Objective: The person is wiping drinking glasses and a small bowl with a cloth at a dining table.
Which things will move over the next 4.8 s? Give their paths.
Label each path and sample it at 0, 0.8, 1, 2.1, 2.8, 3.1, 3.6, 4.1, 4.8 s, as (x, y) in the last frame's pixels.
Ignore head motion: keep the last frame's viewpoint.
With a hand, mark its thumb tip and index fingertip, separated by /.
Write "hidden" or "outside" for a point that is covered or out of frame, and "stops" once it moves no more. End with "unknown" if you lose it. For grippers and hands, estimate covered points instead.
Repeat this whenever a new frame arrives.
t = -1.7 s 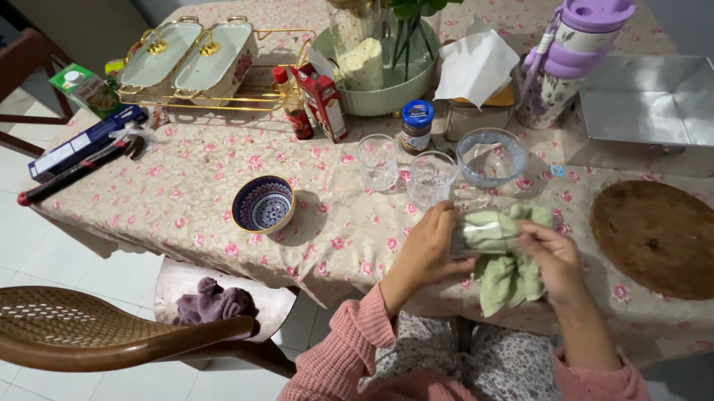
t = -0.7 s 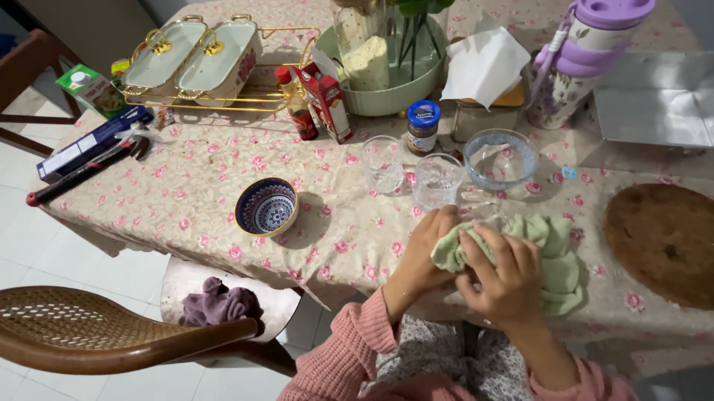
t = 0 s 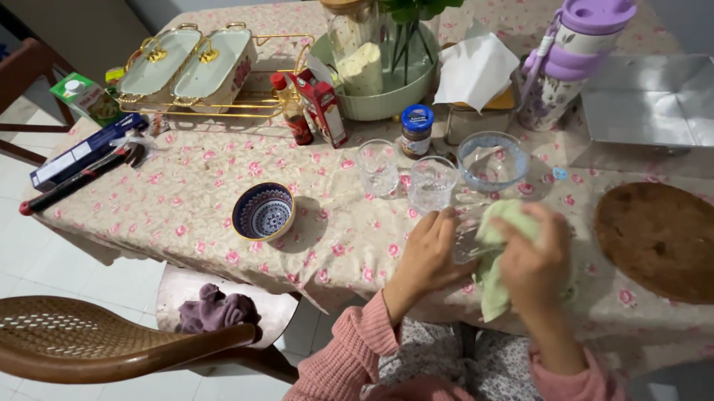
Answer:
clear drinking glass: (473, 233) (461, 227) (463, 226) (464, 223) (461, 228) (460, 230) (453, 225) (461, 225) (459, 224)
light green cloth: (508, 251) (535, 251) (517, 253) (520, 249) (541, 251) (541, 250) (532, 249) (524, 255) (538, 253)
left hand: (476, 260)/(458, 220) (464, 250)/(446, 221) (465, 244)/(447, 221) (471, 248)/(454, 212) (471, 256)/(448, 216) (472, 261)/(450, 222) (466, 248)/(442, 211) (463, 249)/(448, 214) (449, 228)/(445, 215)
right hand: (516, 235)/(495, 217) (499, 263)/(482, 254) (542, 239)/(539, 219) (514, 259)/(520, 231) (486, 247)/(470, 230) (490, 246)/(470, 235) (493, 246)/(487, 236) (486, 239)/(503, 218) (487, 260)/(470, 238)

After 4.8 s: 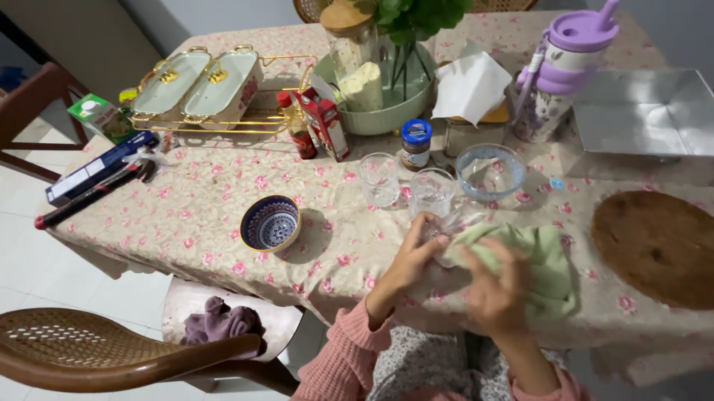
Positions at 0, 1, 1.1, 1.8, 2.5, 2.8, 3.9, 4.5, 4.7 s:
clear drinking glass: (454, 235) (471, 250) (475, 250) (479, 257) (486, 259) stops
light green cloth: (530, 262) (508, 271) (508, 272) (521, 284) (524, 289) (520, 281) (548, 293) (540, 271) (523, 274)
left hand: (445, 240)/(441, 227) (473, 281)/(455, 227) (474, 276)/(461, 232) (473, 279)/(465, 243) (472, 285)/(470, 242) stops
right hand: (481, 270)/(464, 248) (496, 243)/(496, 223) (504, 245)/(505, 226) (518, 280)/(514, 267) (520, 276)/(502, 256) (549, 300)/(507, 262) (585, 296)/(537, 257) (555, 261)/(538, 236) (561, 272)/(550, 247)

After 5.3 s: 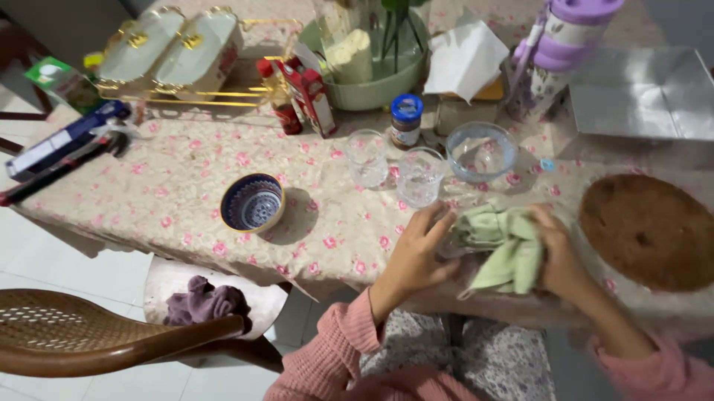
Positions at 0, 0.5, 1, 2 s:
clear drinking glass: (465, 233) (464, 241) (460, 240) (302, 155)
light green cloth: (505, 247) (507, 231) (502, 230) (522, 228)
left hand: (455, 261)/(452, 211) (462, 268)/(456, 217) (465, 266)/(451, 220) (326, 159)/(280, 152)
right hand: (517, 258)/(514, 228) (502, 238)/(498, 233) (505, 232)/(500, 224) (559, 220)/(556, 223)

